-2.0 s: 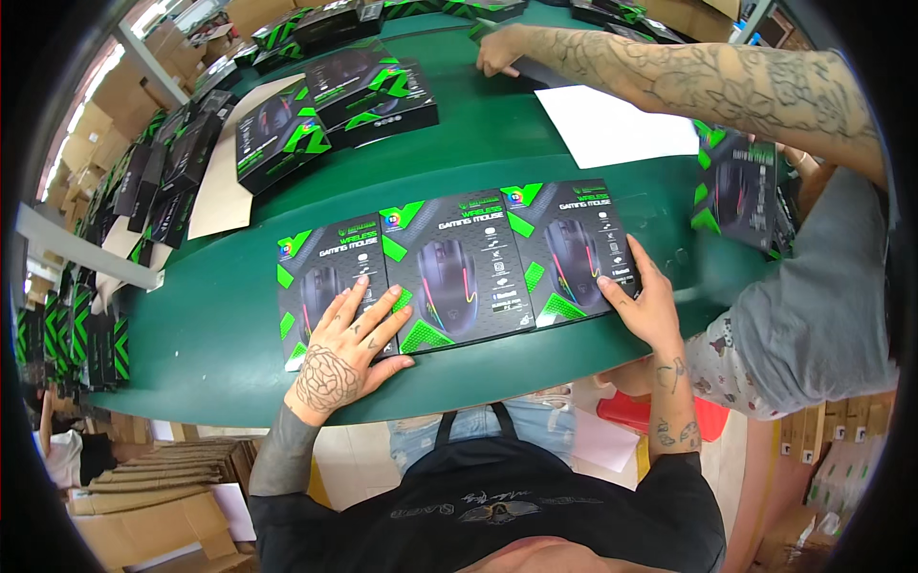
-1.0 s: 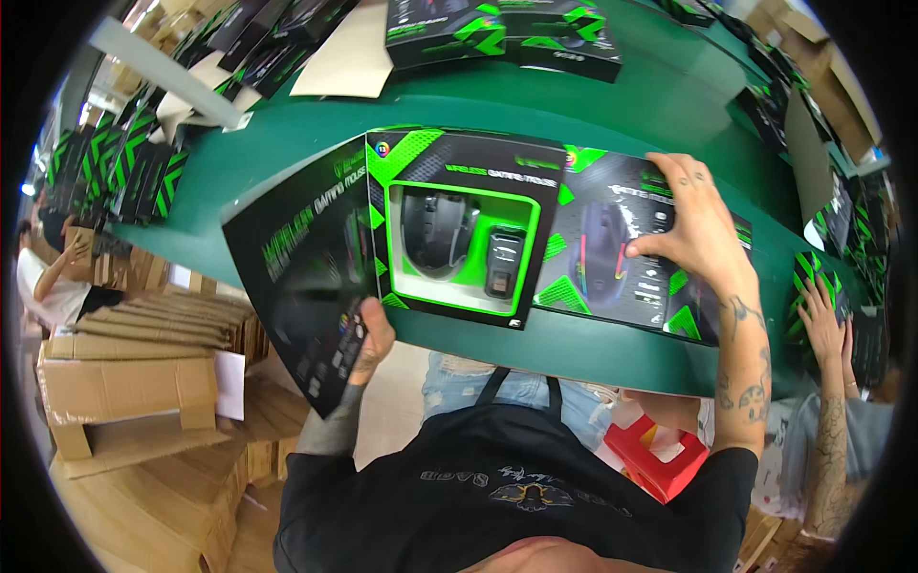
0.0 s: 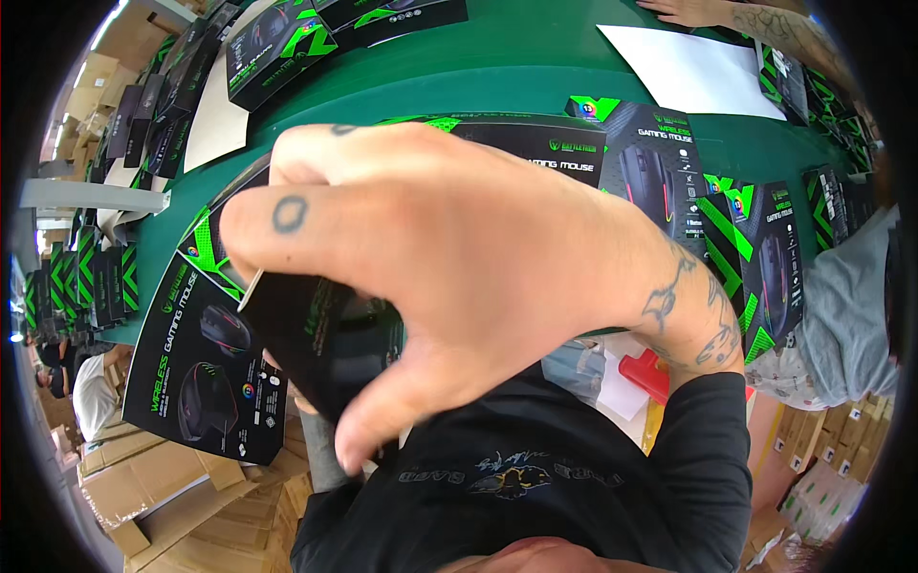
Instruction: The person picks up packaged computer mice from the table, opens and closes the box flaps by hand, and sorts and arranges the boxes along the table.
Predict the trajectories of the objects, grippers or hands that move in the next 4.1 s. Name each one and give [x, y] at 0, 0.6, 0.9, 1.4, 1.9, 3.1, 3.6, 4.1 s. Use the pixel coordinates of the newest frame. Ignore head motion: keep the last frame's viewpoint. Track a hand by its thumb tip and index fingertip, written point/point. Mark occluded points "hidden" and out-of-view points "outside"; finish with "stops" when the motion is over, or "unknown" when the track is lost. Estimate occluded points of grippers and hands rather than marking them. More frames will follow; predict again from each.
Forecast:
black and green gaming mouse box: [237, 229] [319, 210] [319, 210] [319, 210] [319, 210] [242, 266] [217, 82] [260, 35]
black and green gaming mouse box: [502, 155] [501, 196] [501, 196] [447, 192] hidden [410, 214] [282, 70] hidden
black and green gaming mouse box: [648, 169] [648, 169] [656, 181] [599, 173] [599, 207] [602, 180] outside outside
black and green gaming mouse box: [760, 265] [771, 256] [776, 227] [774, 166] [760, 167] stops
black and green gaming mouse box: hidden [720, 289] [720, 262] [717, 191] [720, 217] stops
left hand: [271, 355]/[253, 351] [506, 349]/[520, 273] [626, 269]/[642, 199] [562, 255]/[559, 190] [484, 312]/[479, 274] [236, 312]/[209, 270] [182, 123]/[163, 117] [275, 71]/[255, 21]
right hand: [405, 434]/[319, 266] [726, 320]/[772, 276] [724, 273]/[770, 244] [706, 224]/[762, 209] [630, 254]/[654, 201] [610, 291]/[646, 220] [414, 65]/outside [425, 137]/[408, 56]

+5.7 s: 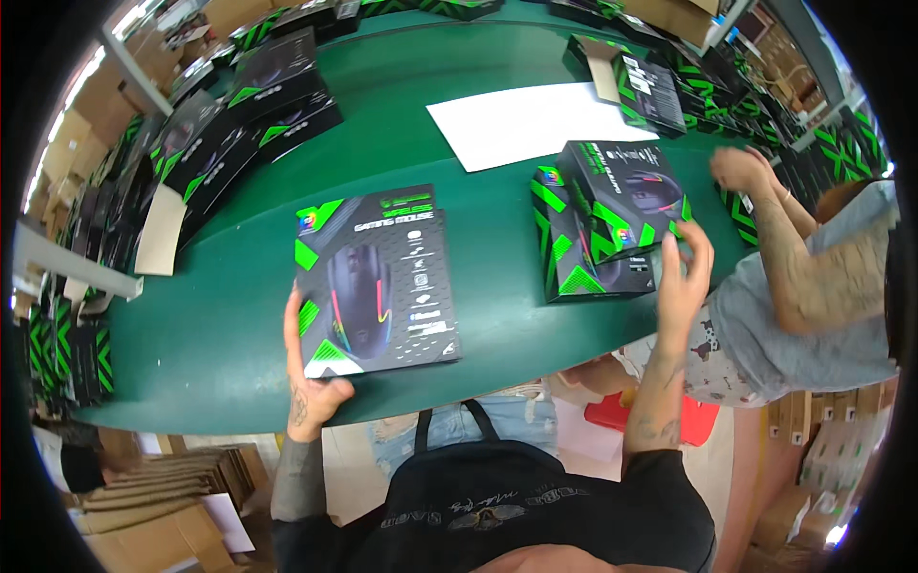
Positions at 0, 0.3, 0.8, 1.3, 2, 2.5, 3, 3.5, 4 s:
black and green gaming mouse box: [373, 282] [359, 294] [311, 283] [228, 330] [219, 320] [219, 328] [168, 341] stops
black and green gaming mouse box: [564, 243] [564, 243] [564, 243] [564, 243] [564, 243] [308, 305] [250, 334] hidden hidden
black and green gaming mouse box: [585, 255] [585, 255] [585, 255] [585, 255] [585, 255] [585, 255] [347, 308] [353, 315] [299, 334]
black and green gaming mouse box: [627, 193] [634, 207] [643, 226] [651, 241] [550, 219] [554, 229] [474, 278] [476, 266] [474, 296]
left hand: [357, 386]/[292, 291] [374, 332]/[330, 270] [299, 314]/[261, 273] [213, 381]/[193, 348] [303, 406]/[263, 335] [292, 394]/[262, 326] [362, 397]/[325, 318] [258, 381]/[234, 359] [277, 431]/[250, 398]
right hand: [671, 237]/[680, 229] [564, 163]/[560, 137] [281, 183]/[270, 163] [686, 268]/[684, 258] [558, 336]/[590, 287] [579, 302]/[590, 229] [516, 323]/[553, 271] [469, 299]/[459, 243] [424, 502]/[386, 446]

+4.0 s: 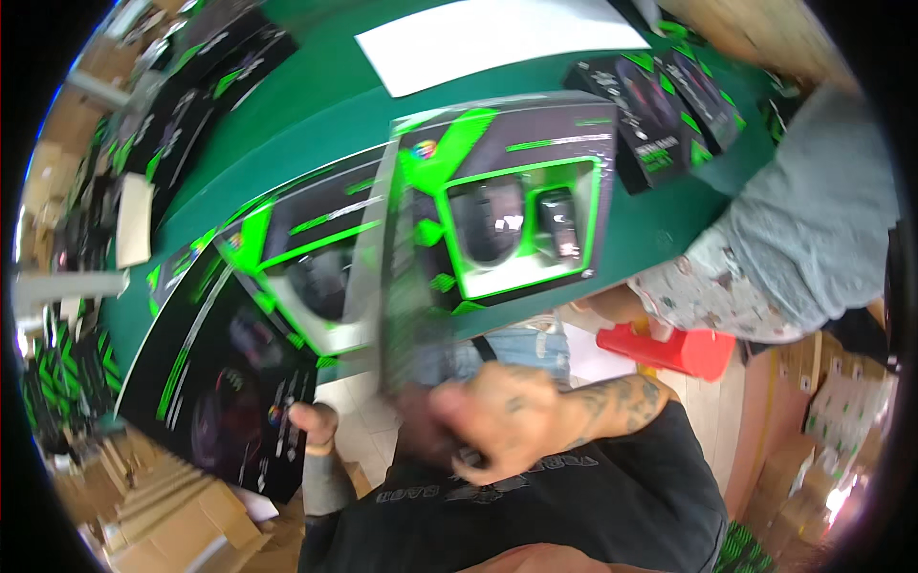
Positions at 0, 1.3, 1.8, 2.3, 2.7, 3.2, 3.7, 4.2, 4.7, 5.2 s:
black and green gaming mouse box: [171, 309] [171, 309] [184, 329] [187, 339] [178, 337] [195, 295] [215, 256] [219, 292] [222, 327] [215, 317]
black and green gaming mouse box: hidden [248, 320] [246, 312] [246, 312] [240, 306] [233, 265] hidden hidden hidden hidden
black and green gaming mouse box: [308, 272] [386, 242] [386, 242] [386, 242] [354, 244] [315, 239] hidden hidden hidden hidden
black and green gaming mouse box: [509, 208] [557, 187] [551, 192] [565, 189] [509, 192] [437, 184] [307, 239] [292, 239] [304, 247] [272, 240]
left hand: [296, 382]/[264, 351] [244, 407]/[229, 385] [216, 385]/[171, 340] [193, 401]/[181, 392] [212, 399]/[181, 360] [153, 381]/[142, 337] [156, 332]/[162, 294] [192, 316]/[202, 287] [208, 407]/[212, 359] [195, 386]/[207, 334]
right hand: [463, 444]/[423, 388] [611, 196]/[612, 172] [606, 196]/[611, 168] [618, 197]/[619, 170] [539, 208]/[558, 173] [481, 184]/[483, 139] [354, 230]/[362, 178] [345, 212]/[339, 184] [389, 259]/[367, 198] [325, 229]/[330, 174]

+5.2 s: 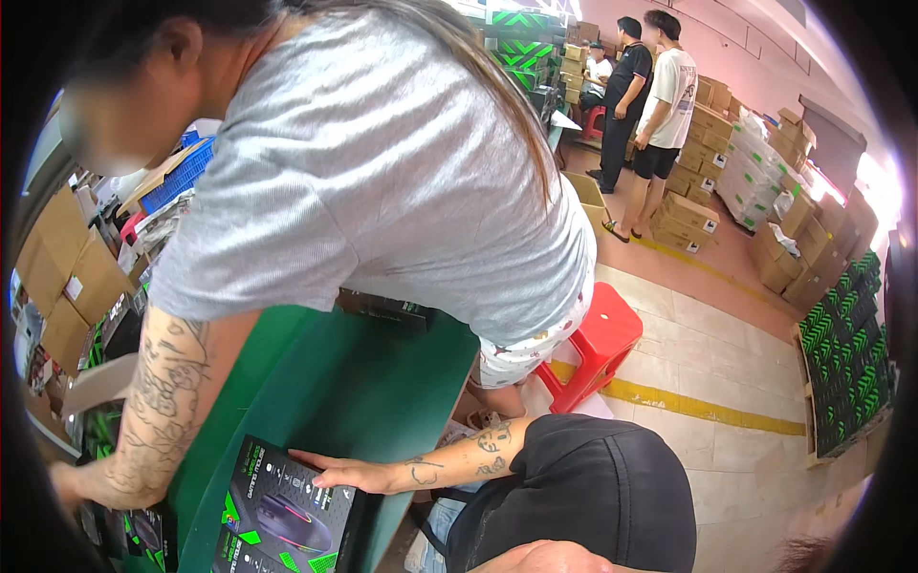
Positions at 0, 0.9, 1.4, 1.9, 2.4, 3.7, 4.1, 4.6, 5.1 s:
black and green gaming mouse box: outside outside [222, 519] [149, 400] stops
black and green gaming mouse box: hidden outside [290, 558] [159, 418] [159, 418] [159, 418] [159, 418] hidden hidden
black and green gaming mouse box: hidden [366, 523] [279, 426] [234, 352] [210, 365] stops
black and green gaming mouse box: [290, 509] [295, 496] [266, 432] [206, 308] [182, 341] stops
black and green gaming mouse box: hidden outside outside outside [199, 571] [94, 512] [116, 518] hidden hidden
left hand: outside outside outside/[217, 560] [113, 460]/[99, 458] outside unknown
right hand: [317, 480]/[291, 452] [327, 460]/[305, 447] [315, 413]/[299, 394] [228, 312]/[233, 299] [194, 561]/[191, 526] [118, 533]/[116, 527] [231, 471]/[224, 451] [253, 466]/[247, 451] [245, 463]/[239, 450]

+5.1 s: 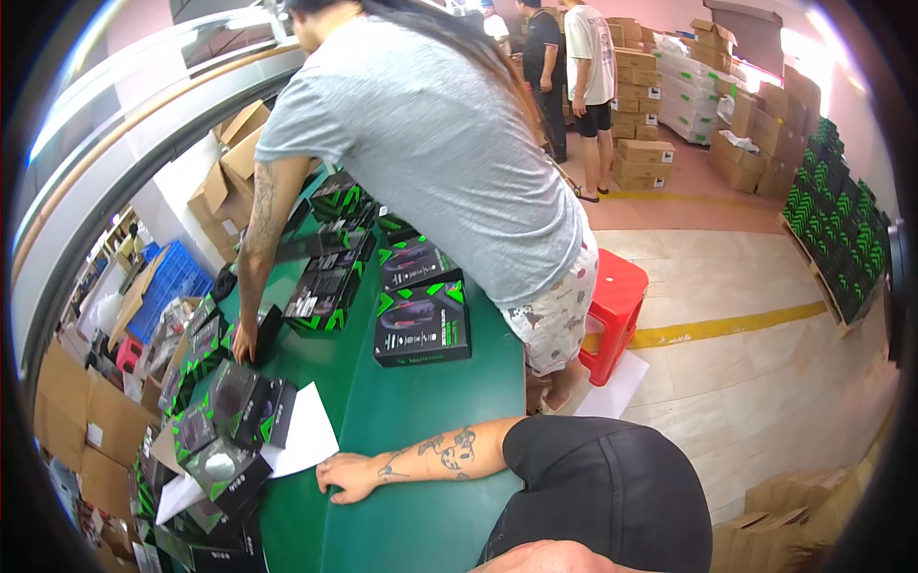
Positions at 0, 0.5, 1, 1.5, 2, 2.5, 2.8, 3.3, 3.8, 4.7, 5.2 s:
black and green gaming mouse box: [422, 322] [422, 322] [422, 322] [417, 401] [395, 468] outside outside outside outside outside [150, 515]
black and green gaming mouse box: [416, 265] [416, 265] [416, 265] [405, 335] [418, 396] [414, 501] [416, 501] [420, 485] [422, 483] [409, 498] [187, 435]
left hand: outside outside [377, 571]/outside [477, 368]/[425, 347] [473, 467]/[432, 433] [476, 532]/[400, 543] [473, 528]/[406, 541] outside outside outside [169, 568]/[159, 560]
right hand: [337, 501]/[328, 492] [331, 509]/[329, 500] [418, 538]/[401, 528] [425, 324]/[440, 290] [451, 387]/[451, 358] [467, 475]/[436, 459] [459, 451]/[424, 439] [442, 399]/[444, 412] [444, 417]/[453, 422] [485, 484]/[423, 473] [236, 457]/[211, 424]

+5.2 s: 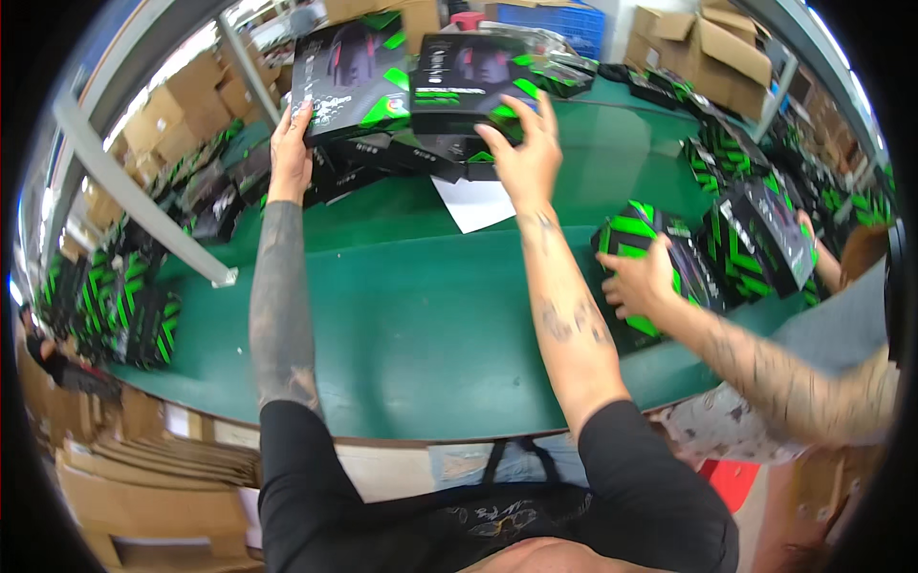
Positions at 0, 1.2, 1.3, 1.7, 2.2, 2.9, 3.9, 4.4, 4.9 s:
black and green gaming mouse box: [351, 79] [375, 126] [375, 126] [375, 126] [375, 126] [375, 126] [375, 126] hidden hidden
black and green gaming mouse box: [476, 83] [466, 120] [466, 120] [466, 120] [466, 120] [466, 120] [466, 120] hidden hidden
black and green gaming mouse box: hidden [557, 321] [566, 314] [573, 327] [573, 336] [579, 329] [560, 336] [583, 335] [578, 336]
black and green gaming mouse box: hidden [465, 333] [470, 335] [468, 348] [470, 351] [348, 329] [457, 351] [462, 347] [445, 344]
left hand: [304, 114]/[304, 104] [484, 403]/[462, 338] [473, 408]/[449, 346] [462, 416]/[421, 345] [472, 424]/[434, 351] [331, 379]/[311, 368] [446, 404]/[389, 340] [455, 412]/[405, 346] [529, 411]/[515, 376]
right hand: [484, 138]/[504, 103] [612, 348]/[619, 311] [616, 349]/[622, 312] [610, 369]/[623, 325] [599, 380]/[631, 332] [614, 366]/[633, 327] [596, 373]/[615, 330] [570, 393]/[589, 323] [524, 431]/[525, 382]

